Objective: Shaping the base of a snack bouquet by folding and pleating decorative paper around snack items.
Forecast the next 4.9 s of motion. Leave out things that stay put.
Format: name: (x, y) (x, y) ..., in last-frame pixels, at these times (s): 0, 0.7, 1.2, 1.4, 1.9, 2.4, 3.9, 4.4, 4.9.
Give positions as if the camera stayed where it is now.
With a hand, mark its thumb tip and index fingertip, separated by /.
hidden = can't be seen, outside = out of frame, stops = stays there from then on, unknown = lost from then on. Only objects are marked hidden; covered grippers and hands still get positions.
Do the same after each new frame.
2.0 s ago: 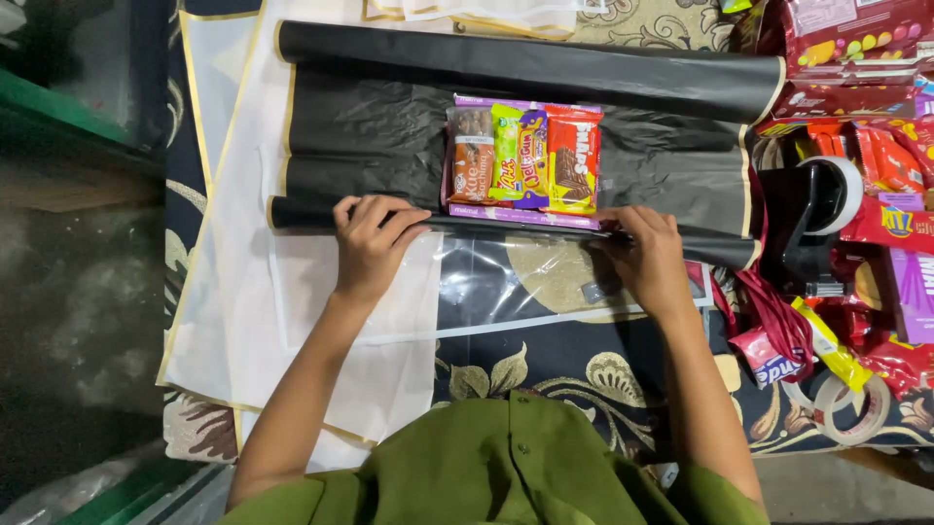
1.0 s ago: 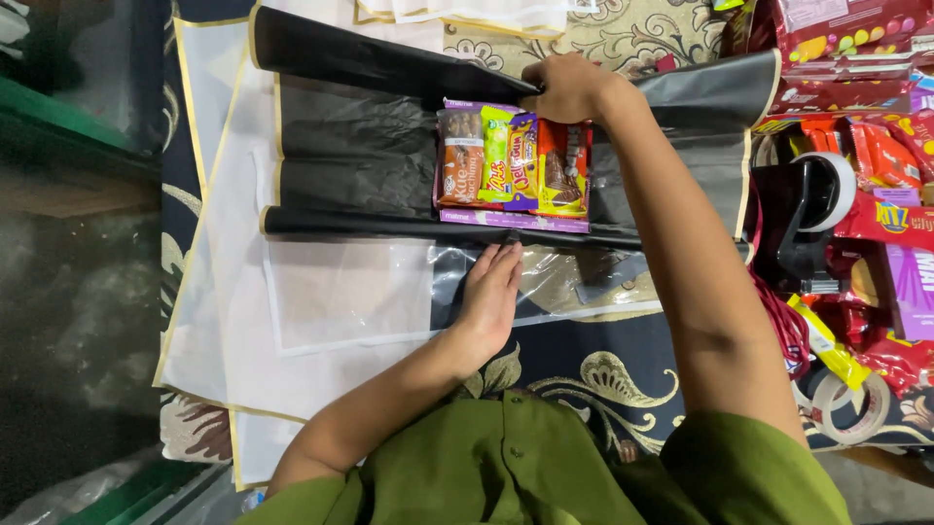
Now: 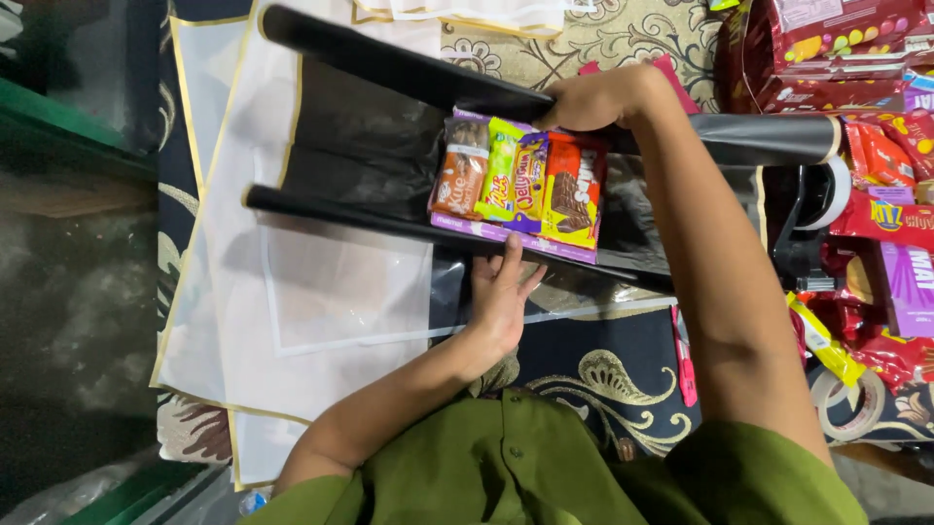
black wrapping paper with gold trim: (520, 175) (512, 148) (520, 154) (507, 168) (500, 185) (513, 213) (503, 212) stops
bundle of colorful snack packets: (520, 184) (518, 117) (510, 144) (505, 154) (509, 171) stops
left hand: (512, 241)/(505, 227) (497, 79)/(508, 106) (517, 121)/(512, 71) (513, 132)/(512, 83) (523, 257)/(537, 196) (450, 303)/(444, 271) (513, 263)/(510, 266) (506, 266)/(509, 271) (516, 264)/(516, 265)
right hand: (530, 128)/(537, 118) (567, 169)/(570, 149) (473, 236)/(507, 220) (467, 237)/(507, 228) (475, 461)/(429, 415) (596, 282)/(599, 259) (528, 246)/(533, 249) stops

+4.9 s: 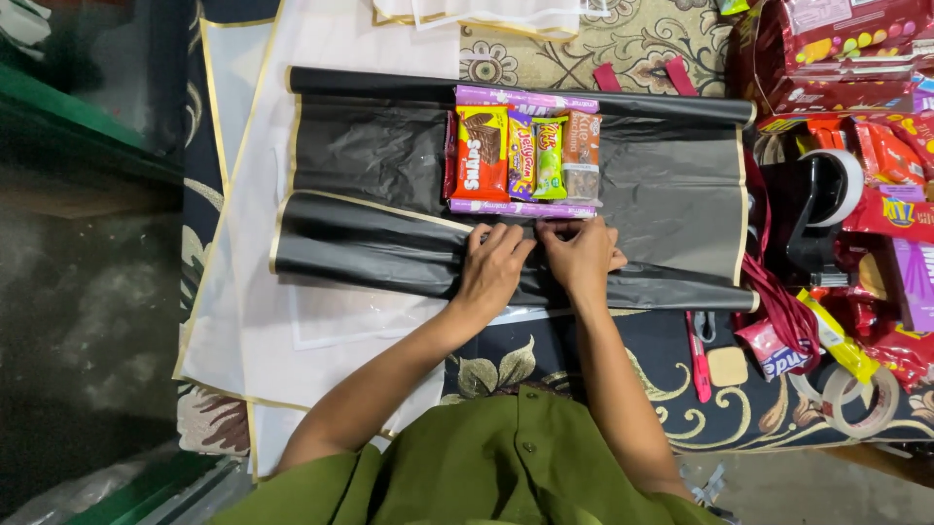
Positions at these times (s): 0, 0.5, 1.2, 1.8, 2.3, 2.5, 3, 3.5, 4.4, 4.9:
black wrapping paper with gold trim: (518, 190) (517, 195) (515, 233) (517, 247) (517, 234) stops
left hand: (530, 246)/(530, 247) (533, 288)/(533, 291) (499, 369)/(502, 362) (478, 380)/(473, 383) (467, 357)/(454, 353) (454, 358)/(432, 352) (446, 357)/(422, 350) (444, 352)/(408, 342) (481, 378)/(490, 354) (493, 478)/(517, 466)
right hand: (535, 228)/(548, 235) (538, 223)/(547, 231) (545, 390)/(556, 351) (553, 383)/(558, 379) (571, 358)/(587, 367) (578, 355)/(600, 366) (583, 352)/(605, 362) (592, 347)/(613, 362) (543, 372)/(548, 353) (546, 362)/(552, 350)

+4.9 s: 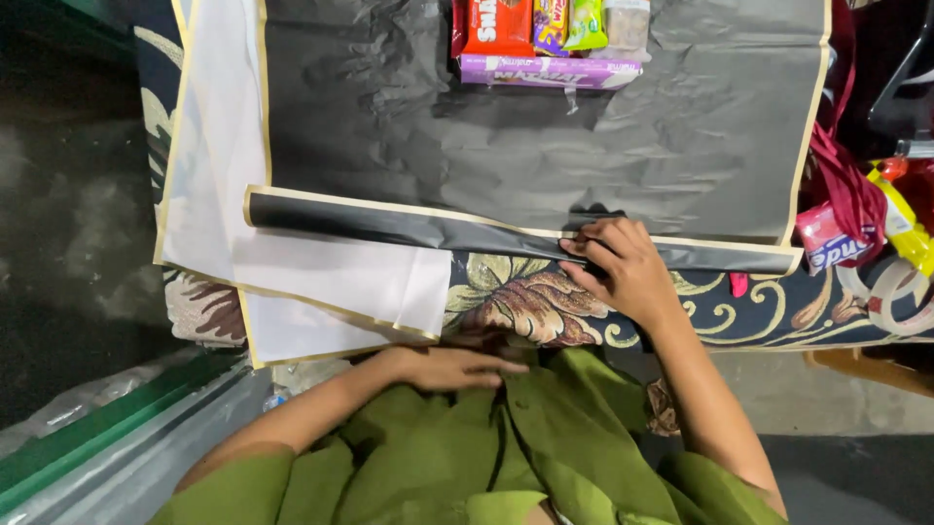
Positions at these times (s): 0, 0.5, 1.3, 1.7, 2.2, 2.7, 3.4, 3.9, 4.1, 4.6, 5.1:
black wrapping paper with gold trim: (540, 105) (537, 93) (544, 93) (544, 91) (542, 93) (541, 88) (532, 97) (542, 93) (544, 94) (544, 83) (543, 86)
left hand: (506, 379)/(529, 369) (352, 374)/(336, 372) (492, 240)/(498, 235) (489, 225)/(465, 224) (478, 218)/(453, 212) (451, 215)/(416, 221) (440, 218)/(390, 225) (379, 199)/(455, 189) (446, 211)/(464, 221) (505, 215)/(500, 203) (504, 222)/(496, 207)
right hand: (565, 263)/(572, 251) (560, 258)/(568, 250) (546, 258)/(553, 246) (578, 231)/(585, 244) (611, 231)/(644, 246) (666, 240)/(709, 253) (699, 250)/(749, 266) (730, 224)/(764, 262) (748, 206)/(774, 241) (540, 322)/(516, 358) (698, 389)/(688, 374)

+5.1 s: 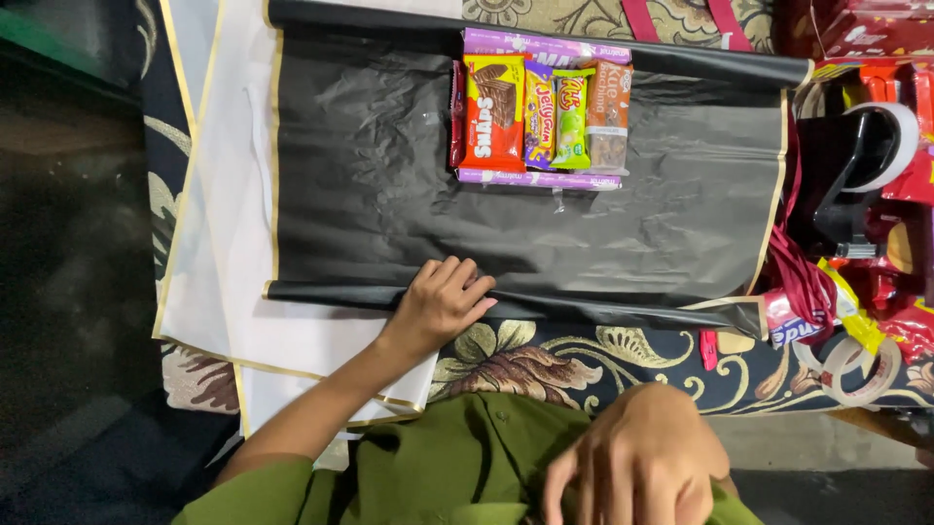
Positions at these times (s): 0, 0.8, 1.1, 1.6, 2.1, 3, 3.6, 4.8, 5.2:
left hand: (492, 298)/(485, 285) (487, 296)/(467, 295) (486, 296)/(462, 292) (484, 298)/(466, 299) (473, 301)/(452, 302) (473, 294)/(442, 295) (480, 296)/(450, 299) (411, 291)/(380, 301) (382, 278)/(354, 278)
right hand: outside/(666, 495) (720, 332)/(723, 322) (754, 316)/(757, 308) (598, 297)/(600, 284) (561, 309)/(587, 314) (758, 320)/(750, 349) (763, 314)/(741, 336) (525, 298)/(540, 305) (526, 298)/(540, 307)

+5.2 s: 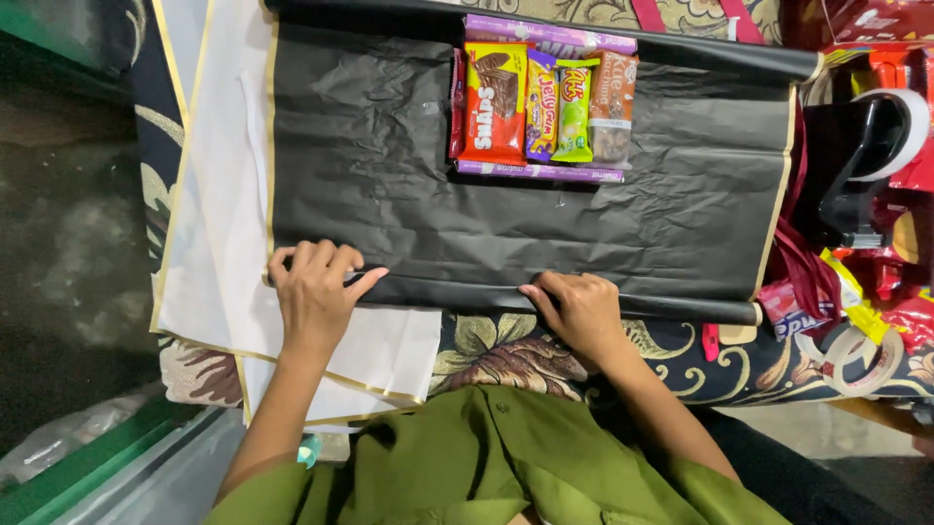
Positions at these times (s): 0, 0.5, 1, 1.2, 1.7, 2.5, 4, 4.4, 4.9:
left hand: (383, 270)/(354, 270) (466, 290)/(453, 293) (465, 293)/(464, 290) (480, 306)/(476, 302) (479, 296)/(467, 301) (469, 276)/(444, 271) (482, 277)/(475, 273) (466, 269)/(446, 263) (459, 257)/(440, 255)
right hand: (529, 290)/(542, 298) (523, 290)/(539, 288) (525, 299)/(542, 294) (524, 304)/(529, 304) (522, 314)/(534, 312) (564, 279)/(592, 291) (528, 284)/(529, 276) (540, 267)/(561, 270) (608, 262)/(642, 275)

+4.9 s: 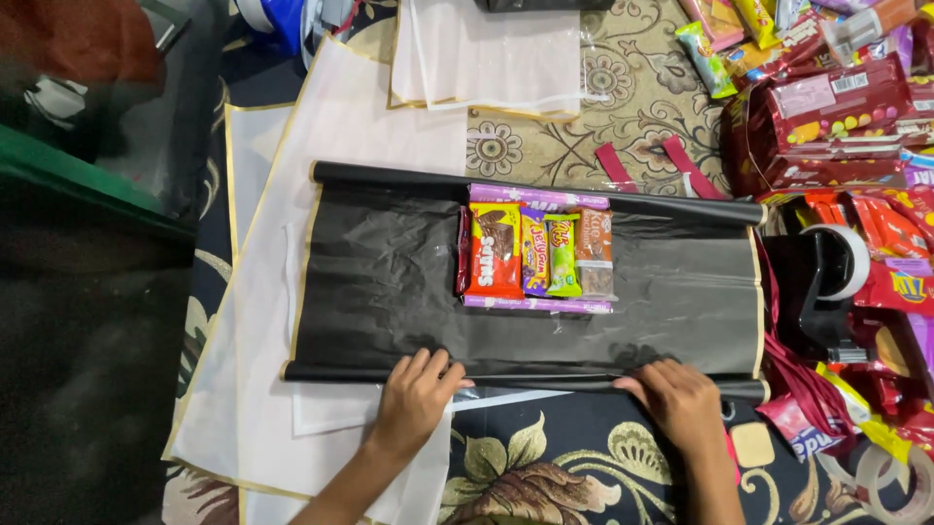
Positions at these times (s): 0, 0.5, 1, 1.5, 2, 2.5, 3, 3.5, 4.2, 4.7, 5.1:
left hand: (472, 379)/(454, 377) (438, 372)/(415, 376) (437, 369)/(419, 369) (474, 376)/(473, 362) (467, 369)/(451, 372) (446, 368)/(434, 371) (437, 371)/(431, 367) (487, 398)/(481, 377) (473, 352)/(469, 340) (485, 369)/(478, 340) (480, 361)/(481, 338)
right hand: (614, 382)/(649, 394) (713, 366)/(738, 383) (619, 366)/(629, 354) (563, 380)/(572, 373) (582, 376)/(588, 378) (613, 378)/(619, 382) (609, 381)/(618, 379) (572, 405)/(570, 377) (589, 359)/(583, 339) (587, 364)/(581, 344) (560, 369)/(552, 346)

